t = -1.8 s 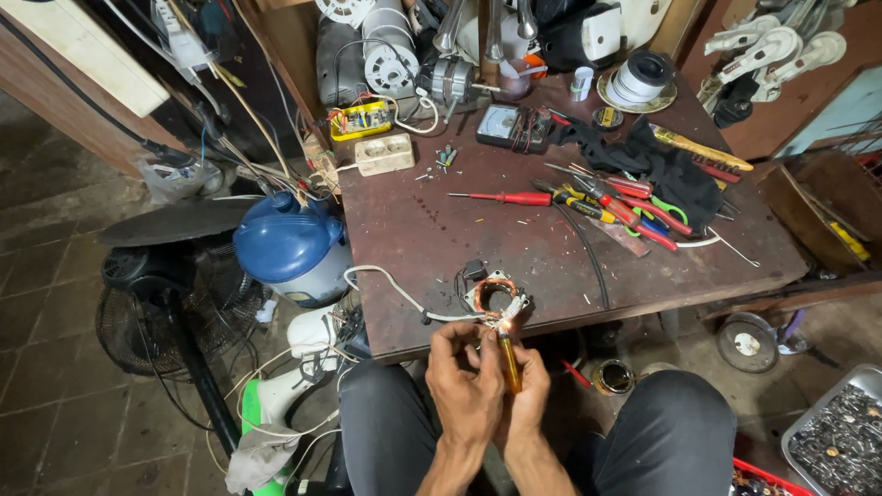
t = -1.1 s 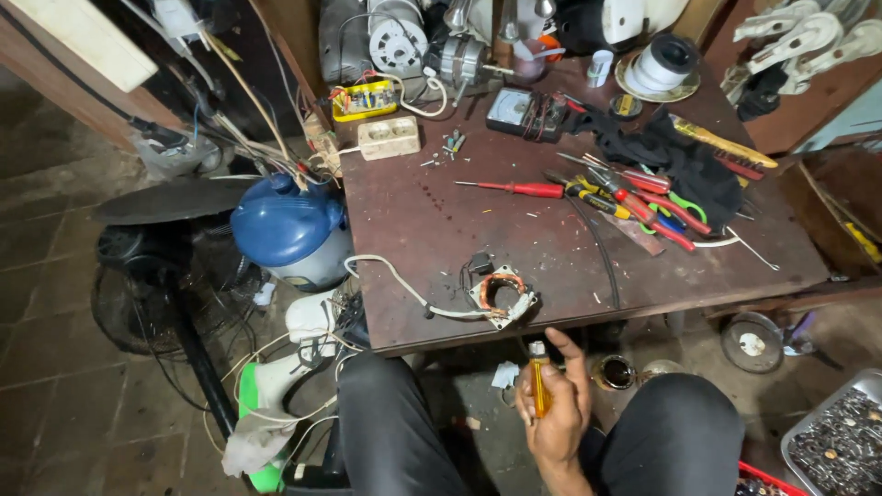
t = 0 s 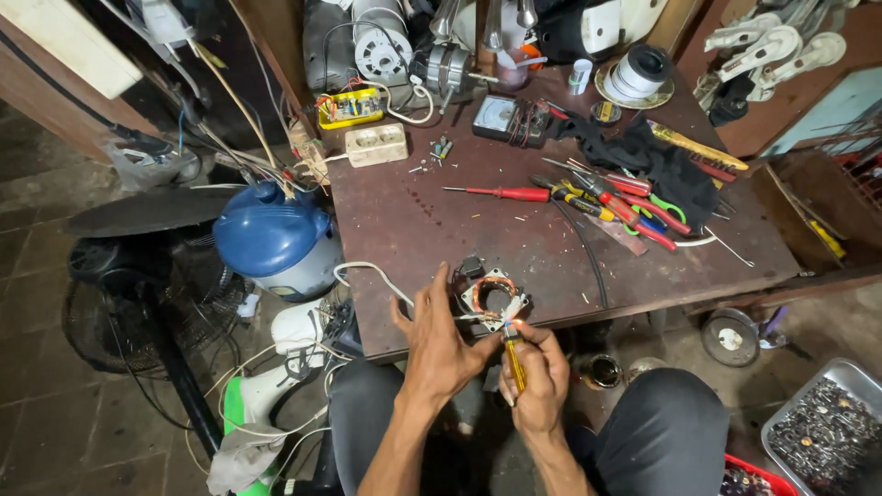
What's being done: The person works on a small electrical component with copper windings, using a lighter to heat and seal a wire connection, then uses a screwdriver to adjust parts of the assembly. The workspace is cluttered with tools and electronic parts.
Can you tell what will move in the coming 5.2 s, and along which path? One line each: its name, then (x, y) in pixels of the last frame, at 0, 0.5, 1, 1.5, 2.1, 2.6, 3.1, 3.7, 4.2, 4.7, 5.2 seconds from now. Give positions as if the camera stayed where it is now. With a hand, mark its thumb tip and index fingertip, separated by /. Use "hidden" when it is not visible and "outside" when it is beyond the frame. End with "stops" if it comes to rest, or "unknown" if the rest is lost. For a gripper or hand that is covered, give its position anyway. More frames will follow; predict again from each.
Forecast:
motor stator with copper windings and white cord: (493, 299) (494, 298) (493, 296) (490, 287) (489, 290) (491, 290) (492, 289) (497, 288) (505, 297) (506, 299) (469, 288)
yellow lighter: (514, 360) (517, 359) (537, 327) (547, 346) (528, 356) (524, 353) (530, 355) (561, 317) (543, 316) (547, 309) (570, 271)
left hand: (503, 339)/(444, 268) (506, 332)/(447, 268) (501, 334)/(444, 268) (491, 326)/(448, 271) (478, 327)/(460, 262) (477, 328)/(462, 262) (472, 328)/(461, 265) (476, 328)/(456, 272) (478, 333)/(463, 298) (488, 337)/(462, 303) (464, 329)/(406, 287)
right hand: (521, 347)/(515, 333) (522, 347)/(511, 329) (510, 318)/(535, 303) (540, 331)/(539, 303) (522, 334)/(516, 326) (520, 332)/(512, 323) (526, 333)/(513, 318) (537, 321)/(544, 298) (510, 323)/(520, 303) (519, 317)/(527, 304) (562, 279)/(566, 255)

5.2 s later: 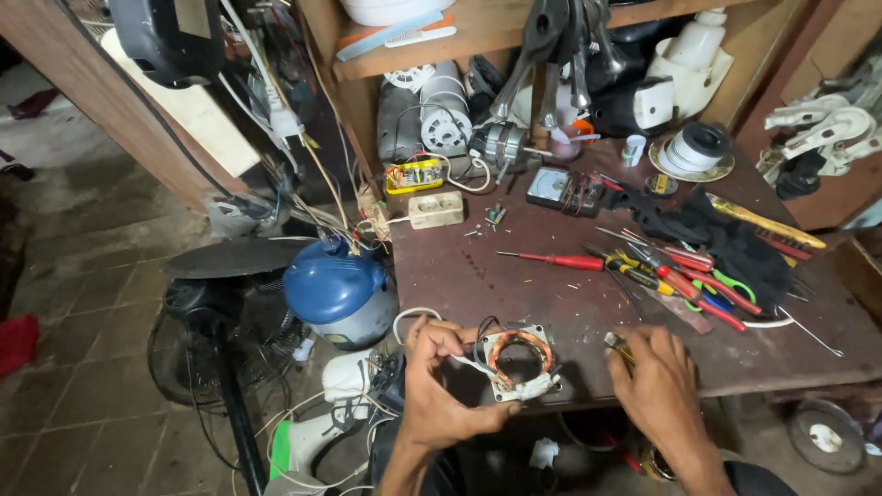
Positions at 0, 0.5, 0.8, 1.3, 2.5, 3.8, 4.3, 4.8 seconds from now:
motor stator with copper windings and white cord: (518, 362) (516, 347) (521, 361) (519, 360) (527, 355) (470, 307) (487, 308) (465, 284)
left hand: (512, 405)/(458, 358) (509, 382)/(454, 347) (527, 400)/(460, 367) (530, 404)/(449, 378) (537, 400)/(477, 403) (396, 304)/(407, 311) (463, 291)/(467, 319) (454, 304)/(434, 261)
right hand: (614, 356)/(618, 332) (577, 365)/(578, 316) (565, 389)/(567, 360) (581, 390)/(594, 350) (517, 401)/(561, 303) (483, 337)/(486, 265) (496, 341)/(506, 276) (468, 314)/(489, 259)

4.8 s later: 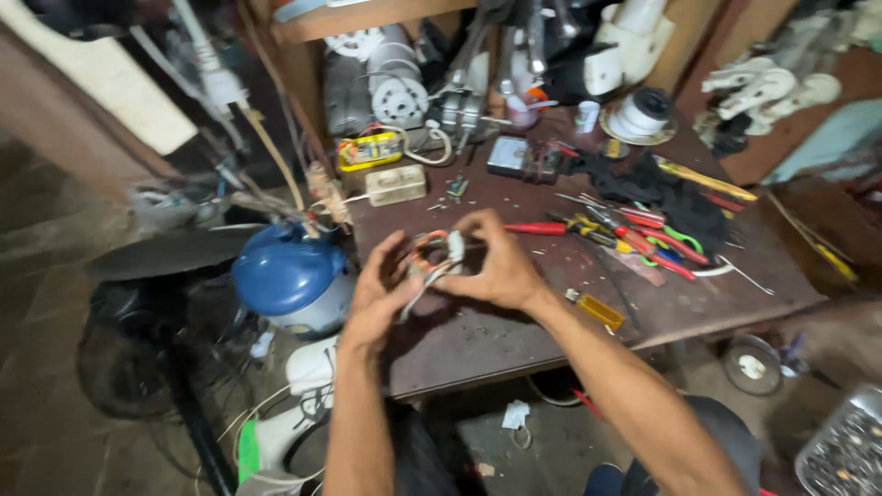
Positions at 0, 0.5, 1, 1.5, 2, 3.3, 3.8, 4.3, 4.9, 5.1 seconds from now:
motor stator with copper windings and white cord: (436, 255) (433, 271) (368, 262) (347, 282) (328, 286) (326, 282) (340, 275) (348, 273) stops
red-handled brush: (588, 404) (588, 404) (588, 404) (585, 396) (580, 389) (614, 285) (577, 357) (561, 383) (553, 315) (549, 333)
left hand: (427, 276)/(401, 235) (450, 309)/(407, 246) (379, 286)/(341, 266) (356, 303)/(331, 292) (338, 304)/(309, 298) (335, 298)/(300, 287) (351, 298)/(317, 282) (357, 296)/(318, 283) stops
right hand: (441, 285)/(459, 228) (440, 295)/(442, 233) (672, 194)/(677, 188) (577, 395)/(584, 397) (590, 411)/(591, 411) (623, 296)/(620, 290) (609, 371)/(601, 366) (594, 396)/(589, 395) (574, 337)/(557, 325) (571, 346)/(561, 340)

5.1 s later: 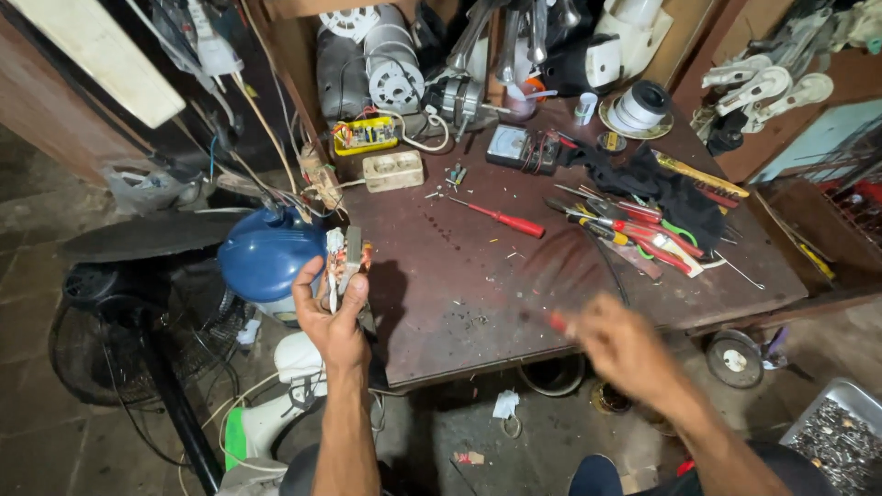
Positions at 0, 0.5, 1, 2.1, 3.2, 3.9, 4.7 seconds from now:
motor stator with copper windings and white cord: (350, 255) (343, 259) (341, 263) (309, 270) (295, 269) (310, 262) (344, 255)
red-handled brush: (551, 320) (538, 315) (511, 265) (497, 260) (470, 371) (526, 340) (576, 303)
left hand: (362, 278)/(318, 263) (353, 283)/(308, 268) (351, 289)/(304, 273) (318, 292)/(282, 282) (300, 286)/(275, 280) (318, 284)/(289, 275) (355, 278)/(325, 265)
right hand: (573, 333)/(563, 327) (558, 329)/(548, 329) (530, 285)/(531, 288) (514, 277)/(513, 276) (503, 350)/(504, 359) (570, 346)/(539, 335) (599, 337)/(578, 324)

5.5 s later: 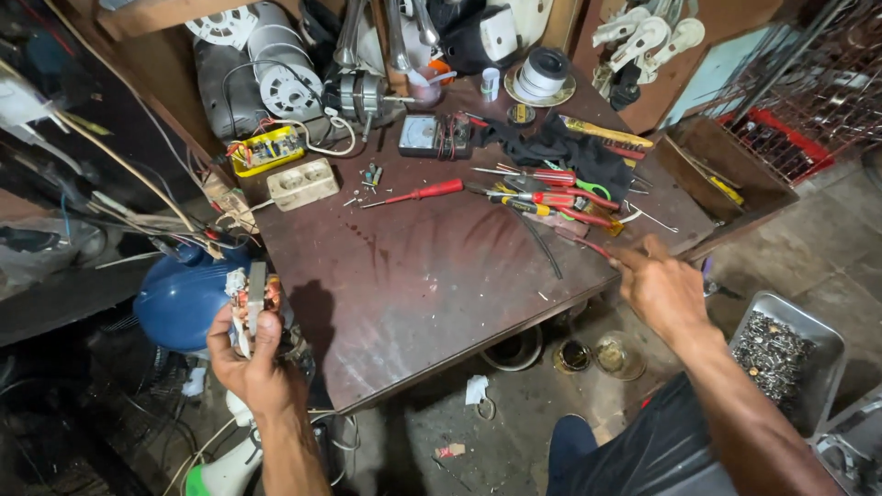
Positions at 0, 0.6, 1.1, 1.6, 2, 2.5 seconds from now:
motor stator with copper windings and white cord: (255, 293) (260, 298) (251, 298) (249, 301) (244, 300) (240, 309)
red-handled brush: (593, 248) (616, 273) (571, 299) (529, 288) (475, 303) (388, 297)
left hand: (271, 319)/(235, 312) (274, 318)/(238, 310) (267, 322)/(230, 314) (262, 319)/(224, 315) (261, 323)/(218, 318) (251, 331)/(205, 325)
right hand: (628, 269)/(610, 254) (640, 293)/(627, 276) (592, 321)/(581, 301) (550, 325)/(543, 316) (496, 329)/(497, 332) (414, 311)/(416, 316)

